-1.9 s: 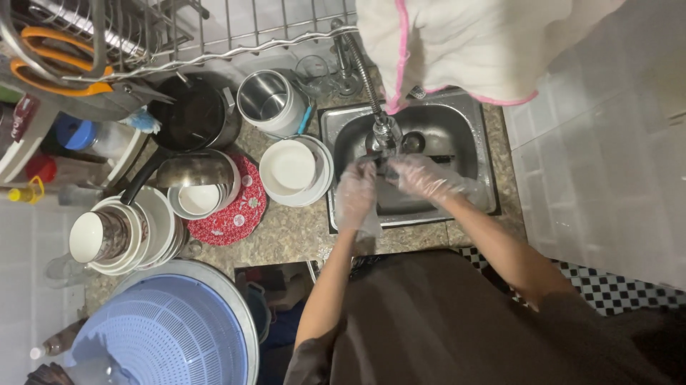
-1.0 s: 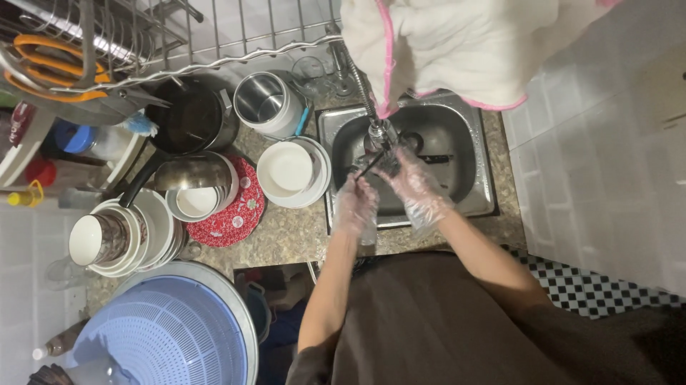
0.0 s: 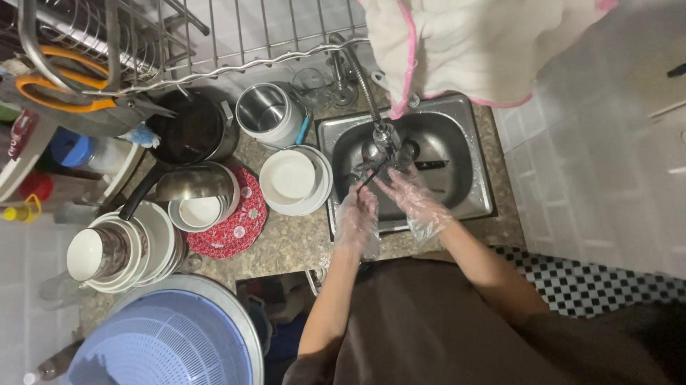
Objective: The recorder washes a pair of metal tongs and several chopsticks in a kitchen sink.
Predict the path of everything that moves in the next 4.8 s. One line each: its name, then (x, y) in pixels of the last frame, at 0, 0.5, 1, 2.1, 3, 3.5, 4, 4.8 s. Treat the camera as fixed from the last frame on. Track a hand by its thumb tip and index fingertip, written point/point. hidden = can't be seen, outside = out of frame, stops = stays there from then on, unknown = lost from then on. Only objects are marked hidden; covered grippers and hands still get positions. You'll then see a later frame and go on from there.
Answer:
steel wool scrubber: (400, 163) (374, 187) (388, 182) (407, 166) (407, 167) (409, 169) (399, 173) (382, 177)
black chopstick: (374, 173) (363, 186) (358, 177) (364, 179) (375, 185) (376, 189) (381, 186) (375, 170)
left hand: (350, 190)/(360, 184) (347, 193)/(358, 189) (317, 188)/(333, 184) (328, 184)/(341, 182) (358, 204)/(368, 203) (375, 206)/(365, 207) (369, 197)/(382, 205) (368, 154)/(364, 158)
right hand: (390, 172)/(389, 160) (374, 175)/(374, 169) (388, 171)/(387, 165) (398, 170)/(394, 157) (392, 161)/(391, 160) (392, 159)/(409, 173) (397, 164)/(392, 163) (386, 183)/(391, 161)

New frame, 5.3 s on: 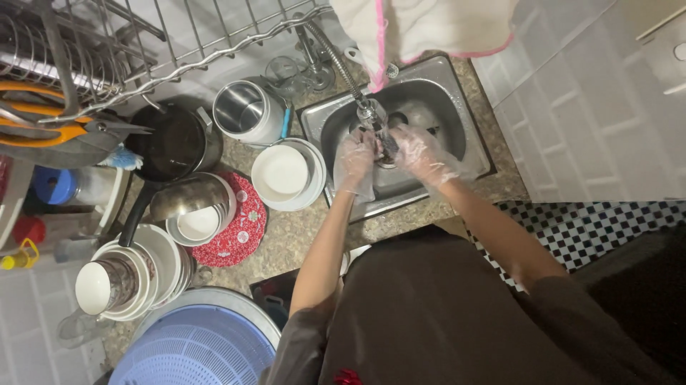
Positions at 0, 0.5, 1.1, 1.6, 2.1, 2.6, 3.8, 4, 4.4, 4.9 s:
steel wool scrubber: (392, 143) (396, 148) (434, 136) (376, 201) (310, 307) outside (272, 342) (294, 312) (369, 248) (504, 240)
black chopstick: (383, 144) (370, 135) (347, 178) (334, 184) (281, 316) outside hidden hidden hidden hidden
left hand: (370, 130)/(373, 143) (350, 123)/(356, 137) (322, 172)/(325, 178) (317, 224)/(319, 219) (328, 328)/(328, 323) outside outside (230, 371)/(232, 348) (379, 266)/(365, 240) (395, 202)/(400, 193)
right hand: (403, 152)/(395, 132) (410, 152)/(405, 132) (444, 129)/(435, 128) (372, 198)/(367, 198) (308, 326)/(305, 319) outside (255, 351)/(256, 340) (283, 300)/(274, 296) (379, 245)/(370, 225) (495, 241)/(488, 220)

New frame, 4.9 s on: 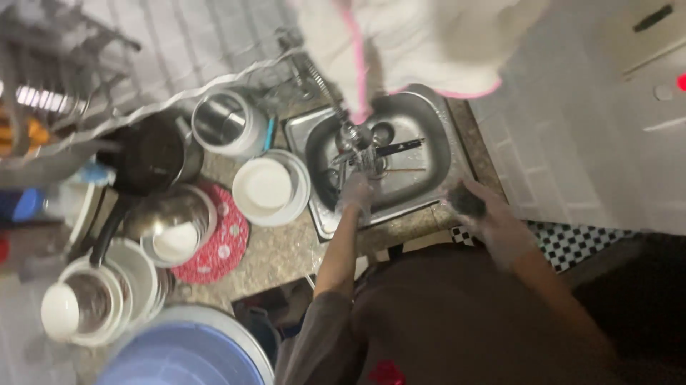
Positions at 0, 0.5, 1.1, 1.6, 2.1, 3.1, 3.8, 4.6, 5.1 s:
steel wool scrubber: (466, 201) (511, 208) (434, 184) (362, 183) (371, 174) (369, 170) (373, 171) (379, 177) (386, 175)
brown wooden chopstick: (401, 170) (389, 163) (374, 154) (349, 182) (362, 185) (339, 183) (367, 177) (361, 169) (368, 169)
left hand: (369, 181)/(374, 172) (384, 172)/(380, 175) (366, 179)/(369, 177) (355, 201)/(359, 193) (355, 212)/(360, 216) (314, 211)/(317, 208) (363, 198)/(374, 201) (353, 164)/(349, 167) (354, 157)/(352, 158)
right hand: (457, 201)/(452, 184) (518, 186)/(502, 185) (429, 167)/(420, 164) (355, 179)/(351, 173) (362, 163)/(356, 169) (363, 156)/(359, 160) (367, 159)/(363, 158) (377, 181)/(373, 157) (382, 182)/(376, 155)

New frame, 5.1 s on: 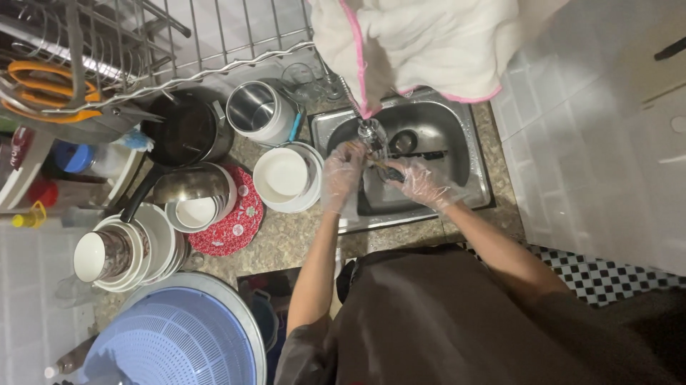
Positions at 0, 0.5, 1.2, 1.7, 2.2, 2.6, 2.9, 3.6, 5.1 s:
steel wool scrubber: (392, 171) (414, 156) (391, 174) (425, 120) (372, 210) (307, 255) (262, 289) (260, 278) (497, 268)
brown wooden chopstick: (376, 164) (394, 147) (376, 184) (355, 187) (296, 225) outside outside outside outside
left hand: (359, 148)/(358, 149) (354, 168)/(355, 167) (373, 196)/(379, 194) (328, 208)/(333, 205) (282, 235)/(279, 231) outside outside outside (376, 178)/(375, 173)
right hand: (388, 178)/(386, 150) (403, 152)/(399, 141) (386, 159)/(381, 156) (428, 111)/(417, 101) (363, 218)/(362, 208) (298, 263)/(295, 255) (257, 301)/(255, 291) (253, 291)/(253, 277) (482, 262)/(485, 254)

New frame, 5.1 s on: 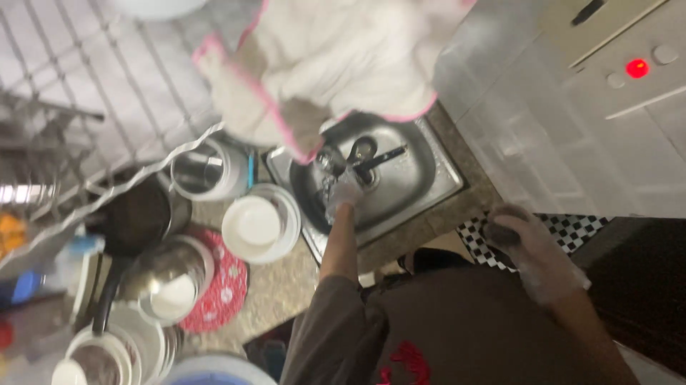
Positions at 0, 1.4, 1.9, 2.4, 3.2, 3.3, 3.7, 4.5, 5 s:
steel wool scrubber: (502, 231) (358, 193) (351, 193) (348, 204) (365, 170) (358, 185) (354, 194) (360, 181) (348, 194)
black chopstick: hidden (346, 187) (348, 192) (345, 197) (357, 194) (350, 200) (348, 210) (342, 223) (331, 230)
left hand: (354, 183)/(350, 179) (350, 215)/(348, 201) (345, 216)/(352, 205) (351, 216)/(355, 218) (356, 226)/(356, 219) (351, 227)/(352, 220) (347, 236)/(355, 241) (333, 262)/(343, 264) (327, 255)/(340, 260)
right hand: (485, 230)/(485, 221) (357, 191)/(348, 181) (349, 177)/(337, 187) (346, 182)/(337, 189) (357, 181)/(350, 183) (347, 186)/(346, 191) (341, 188)/(342, 194) (342, 191)/(351, 184) (340, 186)/(338, 185)

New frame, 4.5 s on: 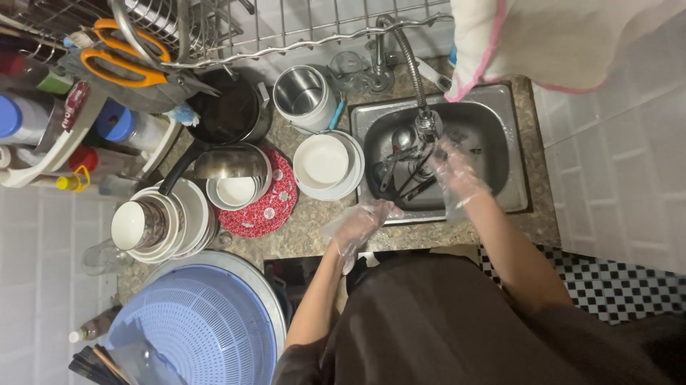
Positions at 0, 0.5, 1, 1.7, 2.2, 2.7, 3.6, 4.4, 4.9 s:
steel wool scrubber: (448, 145) (426, 156) (426, 158) (459, 144) (434, 164) (445, 171) (480, 154) (496, 149) (509, 148)
black chopstick: (414, 176) (407, 174) (415, 167) (442, 150) (426, 150) (414, 155) (420, 152) (408, 151) (410, 147)
left hand: (391, 206)/(395, 214) (393, 194)/(402, 204) (405, 184)/(411, 190) (427, 180)/(421, 184) (422, 143)/(417, 146) (406, 142)/(403, 140) (404, 155)/(413, 153) (380, 164)/(387, 158) (378, 161)/(384, 154)
right hand: (429, 146)/(434, 147) (423, 145)/(420, 145) (428, 148)/(422, 150) (440, 141)/(441, 139) (432, 175)/(441, 155) (438, 176)/(453, 152) (495, 145)/(461, 139) (523, 141)/(458, 125) (528, 149)/(495, 145)

